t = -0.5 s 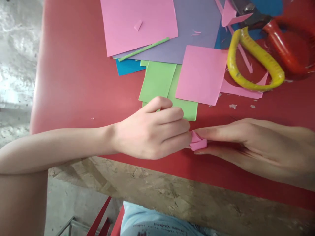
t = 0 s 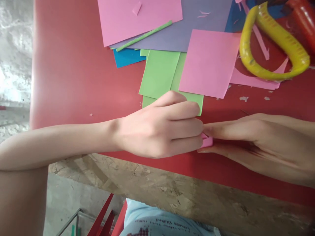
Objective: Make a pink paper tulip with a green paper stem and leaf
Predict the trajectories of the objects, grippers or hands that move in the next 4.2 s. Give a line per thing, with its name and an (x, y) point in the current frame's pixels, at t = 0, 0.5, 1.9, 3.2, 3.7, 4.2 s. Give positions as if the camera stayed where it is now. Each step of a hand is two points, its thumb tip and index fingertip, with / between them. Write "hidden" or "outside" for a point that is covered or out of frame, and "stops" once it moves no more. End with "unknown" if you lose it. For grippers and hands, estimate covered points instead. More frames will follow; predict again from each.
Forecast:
small folded pink paper bud: (207, 140) (214, 124) (220, 145) (223, 139) hidden hidden
left hand: (202, 134)/(176, 137) (203, 136)/(188, 127) (182, 131)/(192, 148) (207, 134)/(194, 136) (224, 125)/(194, 132) (226, 122)/(200, 129)

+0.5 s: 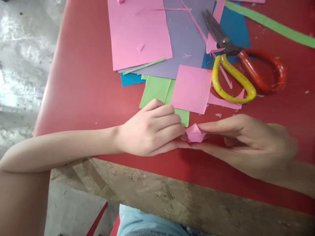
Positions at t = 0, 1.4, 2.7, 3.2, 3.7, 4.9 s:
small folded pink paper bud: (195, 134) (198, 149) (200, 145) (205, 133) (208, 132) (208, 143)
left hand: (188, 143)/(177, 136) (173, 139)/(180, 153) (188, 141)/(181, 143) (198, 135)/(181, 140) (198, 133)/(184, 137) (210, 145)/(203, 142)

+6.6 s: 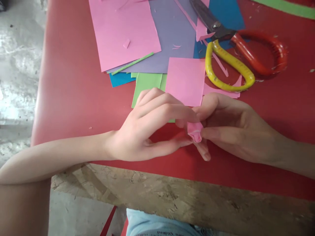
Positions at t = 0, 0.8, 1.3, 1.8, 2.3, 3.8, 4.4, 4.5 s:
small folded pink paper bud: (195, 131) (196, 111) (196, 115) (205, 90) (200, 108) (189, 96) (113, 22) (113, 19)
left hand: (194, 135)/(196, 130) (185, 118)/(190, 109) (194, 118)/(186, 111) (175, 94)/(183, 82) (200, 119)/(196, 103) (185, 108)/(183, 93) (109, 41)/(111, 32) (112, 44)/(118, 42)
right hand: (196, 132)/(201, 124) (187, 120)/(197, 101) (186, 120)/(194, 109) (193, 100)/(213, 86) (191, 110)/(196, 104) (193, 102)/(188, 94) (192, 98)/(185, 103) (190, 100)/(184, 105)

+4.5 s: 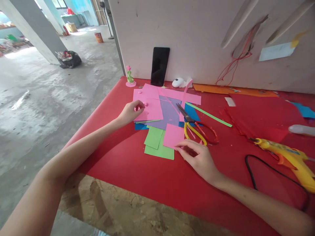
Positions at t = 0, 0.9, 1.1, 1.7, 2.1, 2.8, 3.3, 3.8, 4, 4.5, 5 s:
long pink paper strip: (184, 97) (188, 99) (177, 94) (155, 164) (185, 176) (166, 136) (152, 147) (162, 141) (162, 142) (163, 142) (163, 143)
left hand: (141, 110)/(144, 109) (170, 123)/(180, 122) (164, 103)/(169, 102) (161, 96)/(151, 95) (175, 118)/(176, 112) (176, 117)/(179, 116) (184, 123)/(182, 120) (179, 117)/(174, 122) (179, 117)/(174, 123) (182, 123)/(177, 126) (181, 124)/(186, 118)
right hand: (177, 147)/(174, 149) (192, 129)/(188, 123) (189, 129)/(189, 123) (199, 116)/(188, 120) (169, 127)/(173, 130) (191, 118)/(195, 110) (181, 123)/(189, 116) (180, 126)/(183, 129) (185, 124)/(188, 128) (173, 131)/(184, 129) (177, 126)/(181, 127)

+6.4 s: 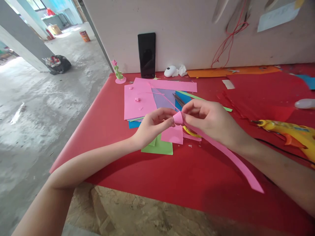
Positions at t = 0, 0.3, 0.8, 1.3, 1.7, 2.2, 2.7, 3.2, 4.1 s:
long pink paper strip: (219, 147) (217, 145) (238, 153) (220, 139) (217, 137) (215, 143) (222, 145) (221, 145) (202, 178)
left hand: (177, 118)/(178, 118) (182, 125)/(177, 122) (182, 120)/(175, 117) (184, 135)/(184, 118) (184, 125)/(180, 120) (187, 124)/(182, 121) (189, 129)/(182, 124) (187, 123)/(181, 125) (188, 123)/(183, 122)
right hand: (175, 116)/(182, 118) (172, 121)/(180, 123) (177, 122)/(181, 124) (176, 124)/(187, 127) (182, 125)/(190, 129) (184, 125)/(186, 130) (183, 124)/(188, 133) (183, 126)/(189, 133) (174, 135)/(188, 144)

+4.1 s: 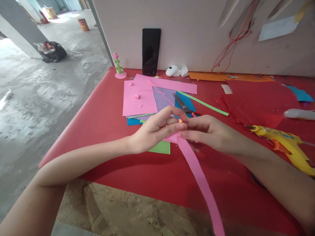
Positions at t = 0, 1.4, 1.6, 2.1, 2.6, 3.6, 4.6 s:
long pink paper strip: (201, 178) (170, 168) (169, 168) (171, 169) (180, 184) (174, 166) (203, 171)
left hand: (191, 123)/(185, 122) (196, 127)/(174, 136) (186, 127)/(171, 139) (187, 124)/(169, 140) (185, 134)/(171, 145) (189, 122)/(172, 134) (187, 128)/(183, 130)
right hand: (175, 135)/(188, 145) (190, 122)/(190, 137) (187, 126)/(189, 141) (185, 128)/(197, 143) (180, 138)/(203, 150) (188, 121)/(193, 138) (181, 133)/(196, 146)

